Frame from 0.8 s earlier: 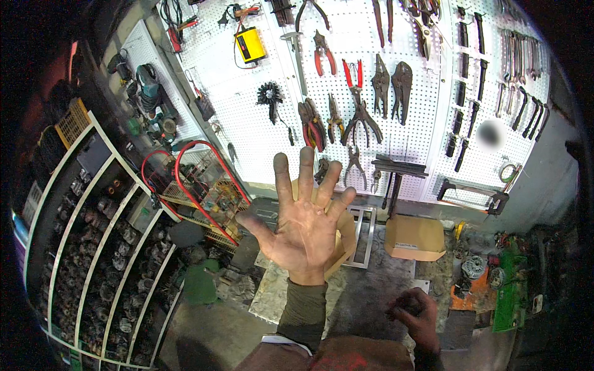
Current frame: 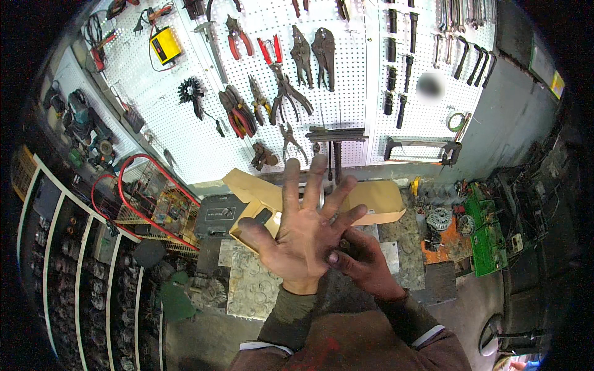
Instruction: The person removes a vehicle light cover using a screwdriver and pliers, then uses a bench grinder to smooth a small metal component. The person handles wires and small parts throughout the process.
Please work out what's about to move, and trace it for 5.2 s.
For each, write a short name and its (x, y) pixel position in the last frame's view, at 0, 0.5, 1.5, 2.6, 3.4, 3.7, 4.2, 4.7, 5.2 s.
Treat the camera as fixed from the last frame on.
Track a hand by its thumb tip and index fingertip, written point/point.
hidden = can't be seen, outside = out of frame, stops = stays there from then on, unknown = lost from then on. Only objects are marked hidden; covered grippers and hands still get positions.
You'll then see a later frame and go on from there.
small dark mechanical part: (349, 249) (356, 252) (364, 256) (373, 285) (373, 286) (373, 285) (374, 286) (375, 286) (335, 268)
left hand: (232, 224)/(287, 160) (246, 236)/(318, 171) (241, 247)/(287, 176) (259, 260)/(294, 230) (261, 255)/(300, 227) (262, 254)/(299, 227) (259, 255)/(300, 225) (259, 255)/(297, 224) (309, 255)/(341, 253)
right hand: (328, 256)/(324, 236) (332, 257)/(340, 249) (334, 256)/(336, 255) (372, 272)/(364, 268) (371, 270)/(363, 267) (371, 270)/(364, 268) (373, 270)/(365, 269) (374, 270)/(365, 268) (335, 264)/(333, 249)

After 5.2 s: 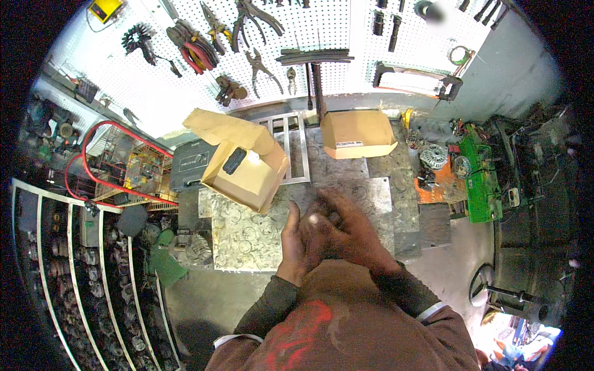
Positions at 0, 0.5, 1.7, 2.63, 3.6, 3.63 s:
small dark mechanical part: (320, 215) (317, 230) (390, 208) (371, 218) stops
left hand: (288, 201)/(327, 195) (302, 211)/(321, 211) (184, 212)/(215, 157) unknown
right hand: (320, 213)/(317, 192) (430, 183)/(375, 153) (392, 199)/(387, 200) (371, 210)/(367, 210) stops

